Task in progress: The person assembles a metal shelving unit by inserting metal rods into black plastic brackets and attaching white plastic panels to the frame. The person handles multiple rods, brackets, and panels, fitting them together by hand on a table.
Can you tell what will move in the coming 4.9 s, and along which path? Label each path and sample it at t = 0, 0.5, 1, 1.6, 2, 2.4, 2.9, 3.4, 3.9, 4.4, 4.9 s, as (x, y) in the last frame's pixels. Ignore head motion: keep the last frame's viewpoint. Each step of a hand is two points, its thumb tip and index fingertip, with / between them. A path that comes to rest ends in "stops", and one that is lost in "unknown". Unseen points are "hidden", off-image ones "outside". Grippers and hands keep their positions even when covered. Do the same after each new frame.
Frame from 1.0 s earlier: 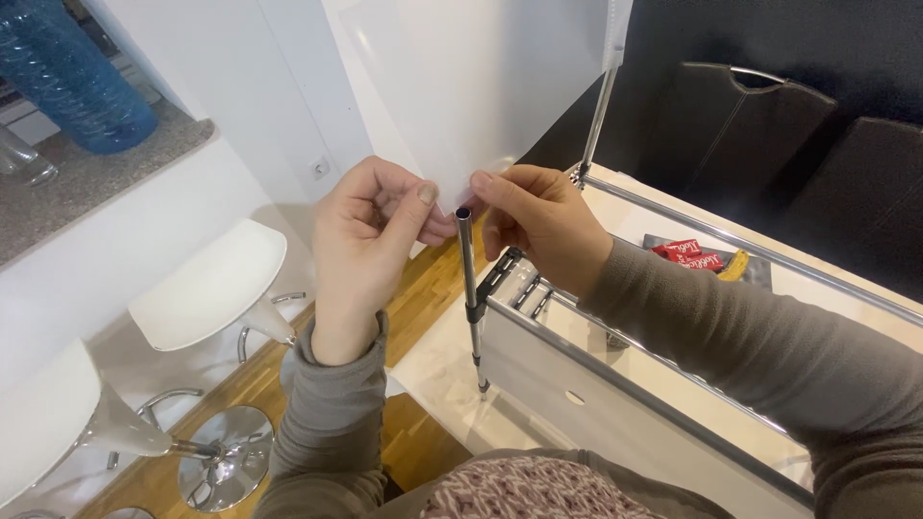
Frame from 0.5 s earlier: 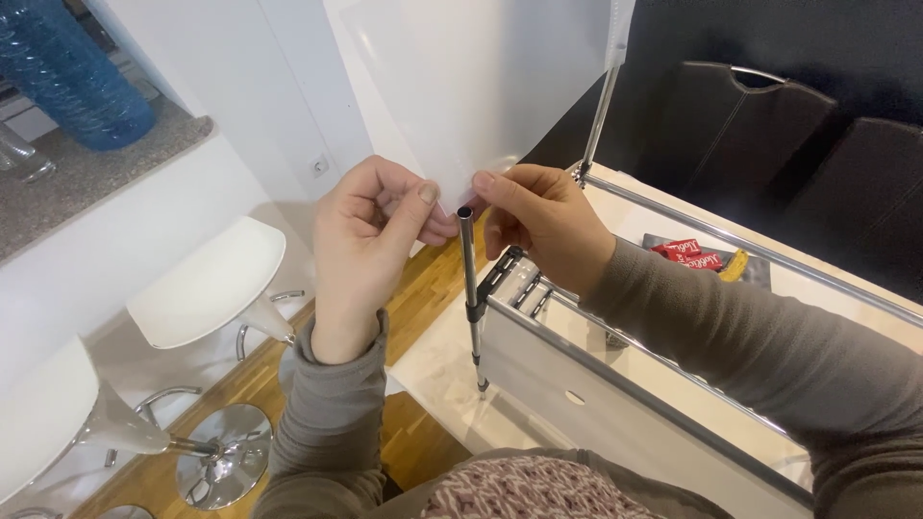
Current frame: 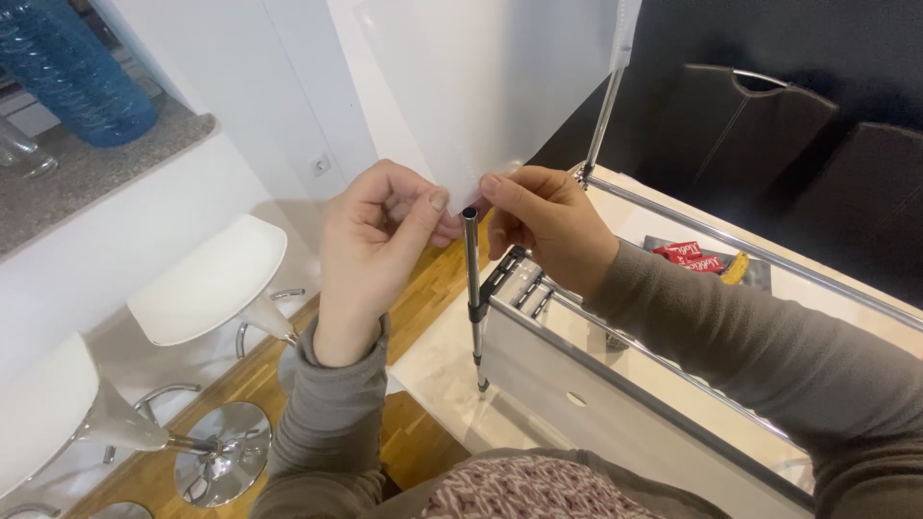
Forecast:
translucent white plastic side panel: (490, 75) (496, 76) (492, 77) (496, 76) (504, 71) (516, 71) (536, 77) (528, 98) (535, 92) (537, 96) (543, 108)
left hand: (441, 196)/(442, 204) (443, 198)/(445, 212) (442, 200)/(444, 215) (443, 202)/(445, 218) (450, 199)/(454, 212) (448, 196)/(449, 208) (461, 214)/(458, 211) (451, 230)/(442, 212) (452, 238)/(443, 220) (455, 241)/(445, 225) (468, 263)/(446, 231)
right hand: (489, 184)/(474, 201) (489, 187)/(473, 198) (483, 189)/(470, 192) (485, 191)/(470, 188) (498, 189)/(476, 187) (496, 190)/(474, 185) (479, 190)/(462, 181) (474, 211)/(460, 202) (474, 221)/(459, 210) (471, 227)/(456, 217) (517, 243)/(496, 235)

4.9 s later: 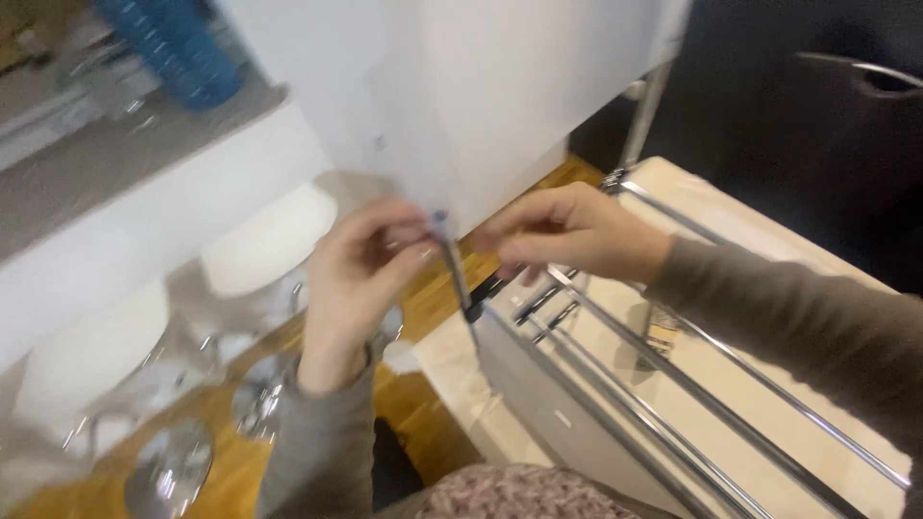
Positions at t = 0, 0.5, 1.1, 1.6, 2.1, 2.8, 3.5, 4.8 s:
translucent white plastic side panel: (519, 89) (495, 42) (528, 124) (531, 144) (544, 180) stops
left hand: (444, 250)/(427, 214) (447, 181)/(425, 179) (468, 239)/(452, 236) (477, 260)/(466, 255) (504, 427)/(505, 407) outside outside unknown
right hand: (508, 235)/(489, 224) (647, 31)/(631, 22) (625, 118)/(610, 101) (620, 128)/(609, 122) unknown

